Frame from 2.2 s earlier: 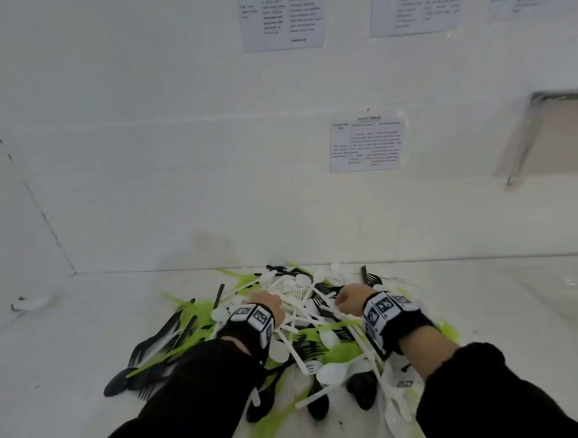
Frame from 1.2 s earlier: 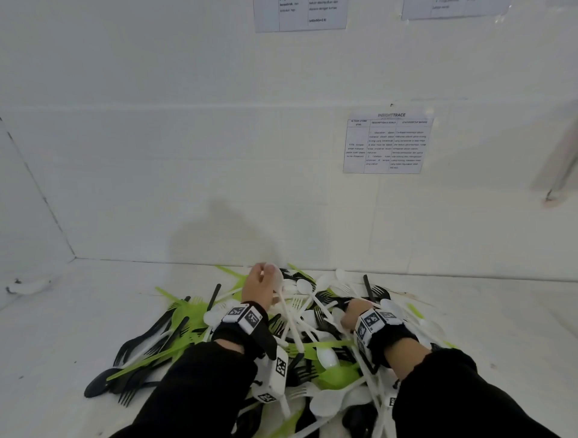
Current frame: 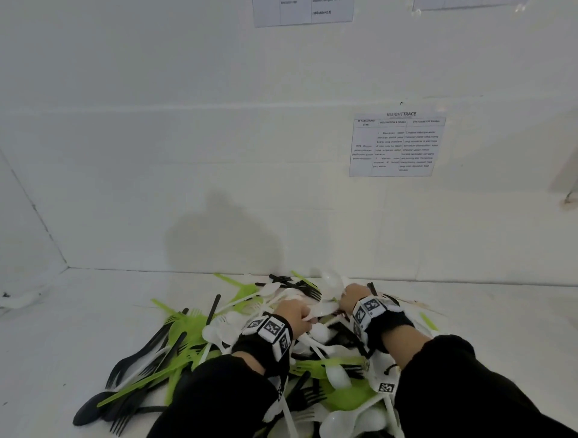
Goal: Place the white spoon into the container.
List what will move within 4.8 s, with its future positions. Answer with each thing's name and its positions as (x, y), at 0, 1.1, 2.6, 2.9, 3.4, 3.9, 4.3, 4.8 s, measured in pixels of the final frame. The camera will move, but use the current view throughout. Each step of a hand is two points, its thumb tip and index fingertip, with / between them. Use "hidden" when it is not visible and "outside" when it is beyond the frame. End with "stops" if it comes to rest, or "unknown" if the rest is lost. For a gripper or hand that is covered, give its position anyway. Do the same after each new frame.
bunch of white plastic spoons: (307, 312) (315, 290) (332, 349) (335, 357) (313, 336) (326, 338) (323, 334) (321, 336)
white plastic spoon: (336, 287) (406, 373) (386, 313) (356, 344) (376, 301) (347, 306) (353, 313) (351, 319)
left hand: (308, 321)/(303, 330) (317, 294)/(309, 303) (348, 376)/(339, 366) (350, 382)/(350, 372) (310, 325)/(325, 333) (335, 339)/(345, 344) (323, 327)/(335, 331) (312, 317)/(333, 326)
right hand: (342, 296)/(346, 299) (405, 395)/(436, 411) (378, 320)/(386, 337) (355, 372)/(347, 346) (352, 320)/(375, 334) (320, 316)/(331, 326) (331, 319)/(334, 328) (326, 327)/(327, 334)

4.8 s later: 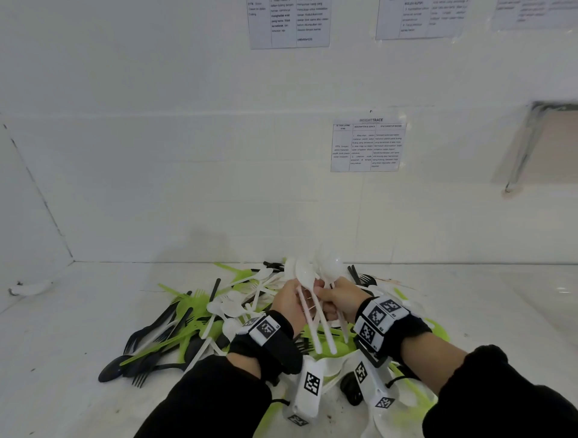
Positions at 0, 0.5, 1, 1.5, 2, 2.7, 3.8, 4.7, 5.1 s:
bunch of white plastic spoons: (310, 296) (311, 296) (313, 293) (314, 290) (313, 292) (317, 295) (323, 303) (308, 303) (280, 311)
left hand: (302, 282)/(319, 286) (305, 281)/(323, 285) (306, 279)/(328, 286) (310, 281)/(331, 291) (312, 283)/(329, 289) (314, 282)/(335, 287) (325, 304)/(345, 299) (307, 296)/(321, 299) (282, 297)/(303, 297)
right hand: (314, 290)/(315, 294) (309, 292)/(313, 296) (315, 287)/(314, 295) (314, 284)/(314, 294) (317, 287)/(319, 294) (310, 289)/(315, 297) (325, 301)/(326, 309) (311, 295)/(305, 298) (279, 302)/(280, 302)

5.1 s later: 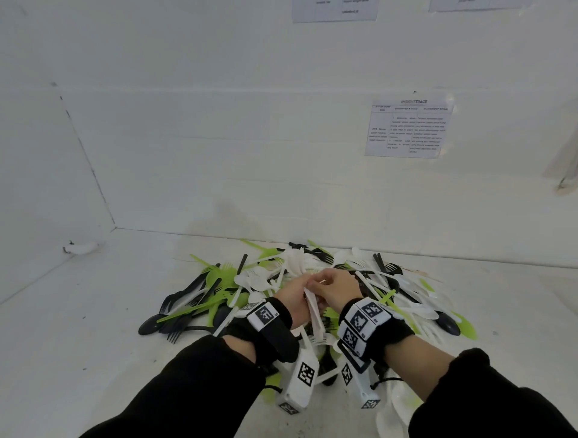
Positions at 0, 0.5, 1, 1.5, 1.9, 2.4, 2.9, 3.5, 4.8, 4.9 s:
bunch of white plastic spoons: (306, 289) (243, 281) (221, 277) (227, 289) (261, 285) (280, 285) (277, 280) (275, 284) (229, 282) (230, 284)
white plastic spoon: hidden hidden (248, 302) (264, 264) (282, 262) (290, 264) hidden hidden hidden hidden
left hand: (309, 276)/(329, 277) (248, 268)/(254, 268) (220, 261)/(231, 262) (229, 273)/(237, 275) (260, 274)/(273, 274) (279, 274)/(296, 273) (272, 292)/(287, 271) (278, 273)/(290, 271) (238, 268)/(240, 269) (237, 269)/(241, 268)
right hand: (306, 280)/(306, 281) (277, 290)/(276, 292) (249, 314)/(263, 310) (252, 269)/(261, 276) (269, 270)/(271, 279) (280, 276)/(278, 280) (278, 279)/(274, 285) (273, 276)/(273, 276) (263, 283)/(268, 283) (269, 279)/(275, 285)

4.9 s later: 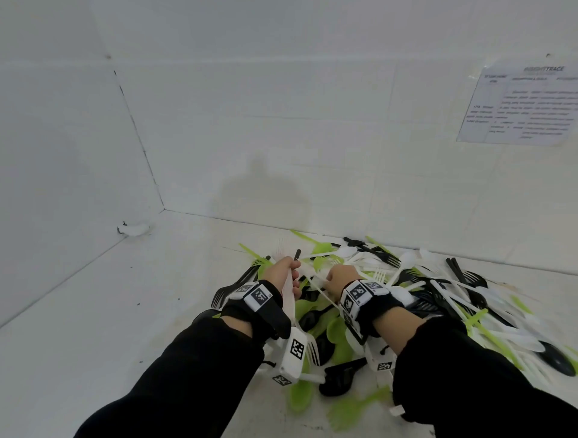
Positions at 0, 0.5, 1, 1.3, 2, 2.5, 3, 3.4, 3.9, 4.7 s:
bunch of white plastic spoons: (288, 284) (292, 285) (298, 284) (302, 283) (290, 289) (301, 292) (283, 306) (330, 298) (379, 314) (428, 337)
few white plastic spoons: (315, 282) (322, 276) (338, 265) (348, 258) (333, 288) (364, 278) (347, 279) (353, 273) (400, 284) (453, 309)
left hand: (295, 269)/(301, 268) (300, 270)/(305, 271) (304, 267)/(309, 269) (310, 266)/(314, 268) (298, 275)/(297, 276) (306, 278)/(307, 281) (289, 294)/(287, 298) (329, 280)/(350, 289) (380, 304)/(403, 301) (430, 318)/(458, 324)
right hand: (328, 280)/(336, 289) (332, 272)/(335, 270) (342, 270)/(348, 280) (352, 266)/(359, 269) (351, 304)/(347, 292) (365, 295)/(363, 306) (335, 304)/(349, 311) (331, 285)/(337, 292) (378, 294)/(379, 299) (430, 316)/(428, 324)

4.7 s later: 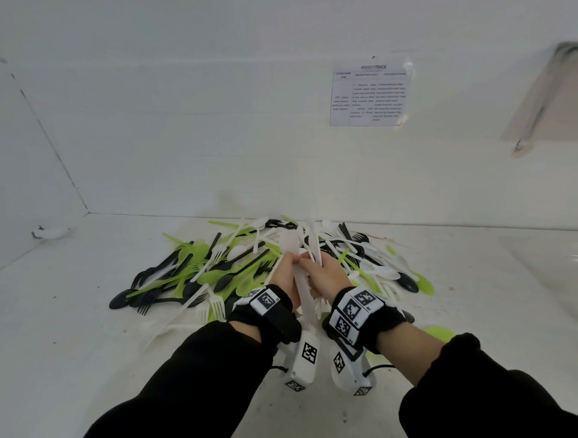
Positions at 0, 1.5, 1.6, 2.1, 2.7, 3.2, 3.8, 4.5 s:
bunch of white plastic spoons: (299, 274) (311, 264) (309, 263) (300, 256) (296, 263) (303, 263) (327, 267) (337, 271)
few white plastic spoons: (314, 248) (327, 241) (327, 238) (331, 234) (314, 242) (321, 241) (345, 240) hidden
left hand: (302, 259)/(321, 260) (313, 245)/(336, 255) (313, 246)/(335, 254) (294, 239)/(315, 243) (304, 242)/(320, 247) (309, 245)/(325, 248) (332, 247)/(352, 250) (341, 254)/(358, 256)
right hand: (299, 258)/(296, 263) (309, 252)/(310, 256) (308, 252)/(311, 255) (319, 246)/(320, 245) (300, 255)/(299, 262) (315, 253)/(309, 257) (338, 245)/(329, 253) (351, 262)/(347, 256)

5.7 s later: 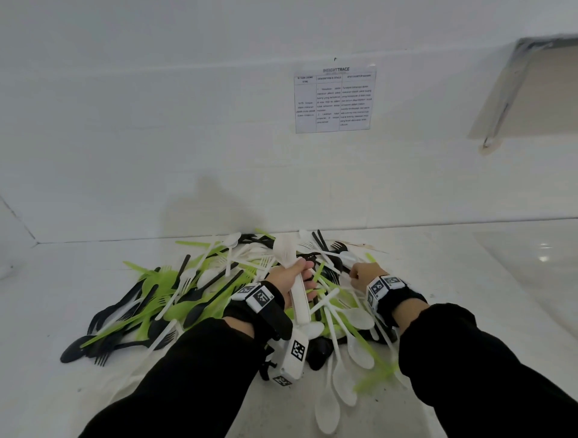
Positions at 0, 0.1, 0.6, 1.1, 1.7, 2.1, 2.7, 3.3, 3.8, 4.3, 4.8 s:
bunch of white plastic spoons: (294, 277) (294, 277) (291, 274) (286, 281) (285, 292) (288, 303) (276, 316) (253, 329) (269, 325) (281, 314) (287, 299)
several white plastic spoons: (339, 256) (335, 256) (346, 234) (345, 298) (337, 287) (349, 269) (336, 311) (320, 287) (296, 304) (286, 312) (299, 294)
left hand: (304, 261)/(313, 269) (303, 262)/(311, 269) (300, 259)/(307, 265) (297, 266)/(302, 272) (299, 277)/(303, 283) (299, 284)/(305, 291) (289, 298)/(296, 306) (267, 309)/(272, 320) (276, 296)/(286, 317) (284, 290)/(297, 299) (295, 284)/(295, 289)
right hand: (354, 279)/(353, 279) (352, 281)/(356, 283) (354, 236)/(355, 238) (339, 296)/(370, 307) (331, 297)/(350, 303) (355, 277)/(362, 288) (333, 333)/(344, 335) (338, 306)/(343, 320) (297, 297)/(286, 299) (286, 307)/(282, 298) (291, 290)/(304, 293)

